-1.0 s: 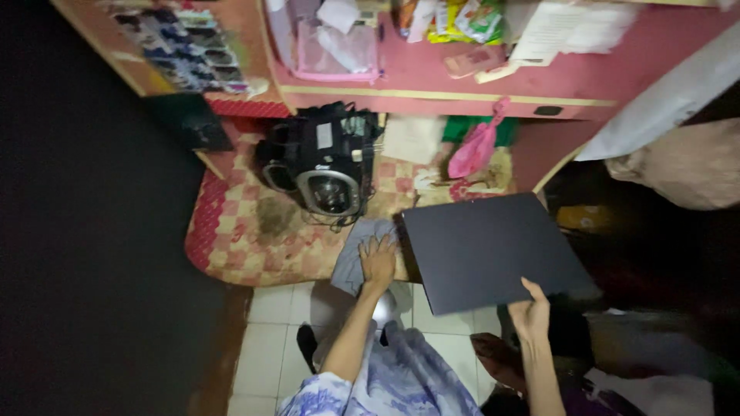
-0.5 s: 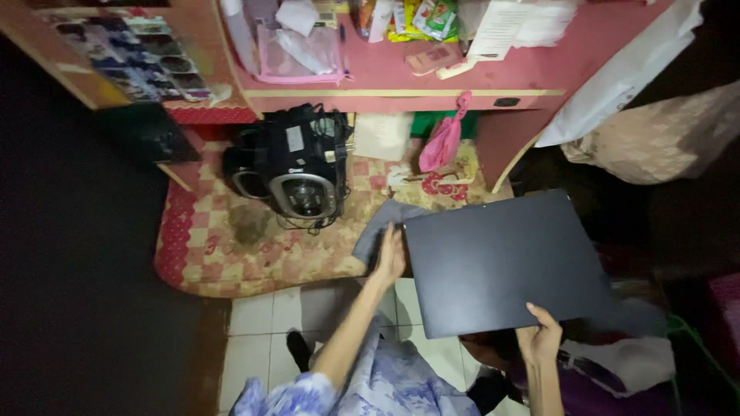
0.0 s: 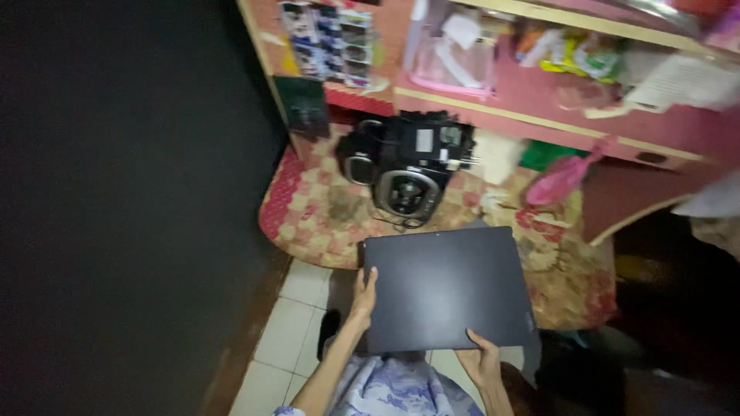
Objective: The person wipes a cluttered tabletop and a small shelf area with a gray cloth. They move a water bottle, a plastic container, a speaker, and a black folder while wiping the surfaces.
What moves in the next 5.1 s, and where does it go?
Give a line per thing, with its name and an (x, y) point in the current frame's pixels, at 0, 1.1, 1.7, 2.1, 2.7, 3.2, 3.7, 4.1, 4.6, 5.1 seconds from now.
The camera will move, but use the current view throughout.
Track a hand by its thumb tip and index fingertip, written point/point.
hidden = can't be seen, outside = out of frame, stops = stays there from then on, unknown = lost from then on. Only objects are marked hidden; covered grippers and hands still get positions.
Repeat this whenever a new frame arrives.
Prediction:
black laptop-like folder: (445, 289) (306, 237) (311, 226) (308, 222) (312, 223) (305, 223) (319, 219) stops
gray cloth: (468, 253) (468, 253) (468, 253) (468, 253) (468, 253) (479, 256) (454, 234) (548, 261) (483, 239) (487, 210)
left hand: (373, 271)/(363, 270) (240, 209)/(239, 214) (259, 187)/(259, 194) (261, 182)/(258, 186) (265, 186)/(258, 180) (361, 240)/(367, 234) (430, 245)/(434, 239) (454, 245)/(460, 240) (453, 243)/(459, 236) (453, 251)/(458, 238)
right hand: (471, 335)/(466, 318) (335, 261)/(350, 263) (336, 256)/(347, 262) (332, 252)/(342, 263) (337, 256)/(355, 245) (425, 243)/(463, 241) (433, 249)/(438, 219) (526, 259)/(540, 246) (473, 255)/(479, 233) (484, 221)/(491, 202)

